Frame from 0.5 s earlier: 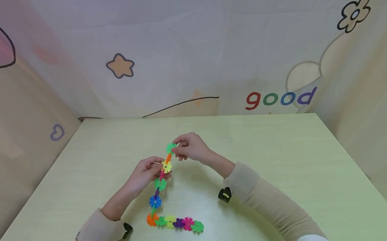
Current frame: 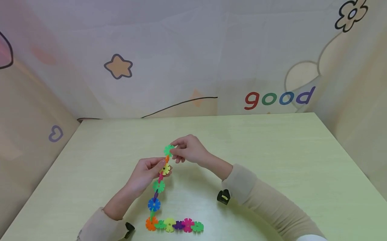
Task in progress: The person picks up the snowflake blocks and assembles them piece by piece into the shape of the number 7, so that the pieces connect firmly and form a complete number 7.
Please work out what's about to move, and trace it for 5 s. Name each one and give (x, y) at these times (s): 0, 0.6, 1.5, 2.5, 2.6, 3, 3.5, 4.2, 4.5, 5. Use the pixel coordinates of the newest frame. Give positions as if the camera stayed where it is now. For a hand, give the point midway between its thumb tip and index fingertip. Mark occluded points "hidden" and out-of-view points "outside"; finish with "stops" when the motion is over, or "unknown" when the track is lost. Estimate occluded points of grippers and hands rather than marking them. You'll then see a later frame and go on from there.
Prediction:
colorful snowflake block assembly: (154, 204) (156, 206) (157, 204) (158, 201) (157, 201) (158, 200) (158, 200) (164, 202) (179, 203) (200, 194)
left hand: (172, 158) (173, 160) (174, 158) (162, 168) (161, 175) (162, 172) (167, 152) (173, 152) (169, 157) (168, 163)
right hand: (173, 148) (174, 149) (174, 149) (176, 153) (175, 153) (182, 166) (190, 212) (203, 207) (214, 190) (222, 167)

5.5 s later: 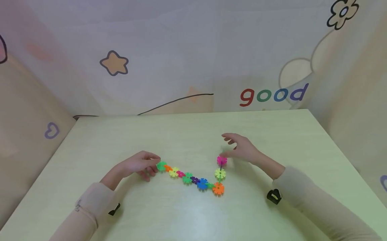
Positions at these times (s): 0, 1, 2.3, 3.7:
colorful snowflake block assembly: (203, 184) (205, 177) (209, 161) (213, 160)
left hand: (165, 159) (168, 166) (195, 194) (183, 140)
right hand: (221, 145) (222, 166) (215, 147) (213, 161)

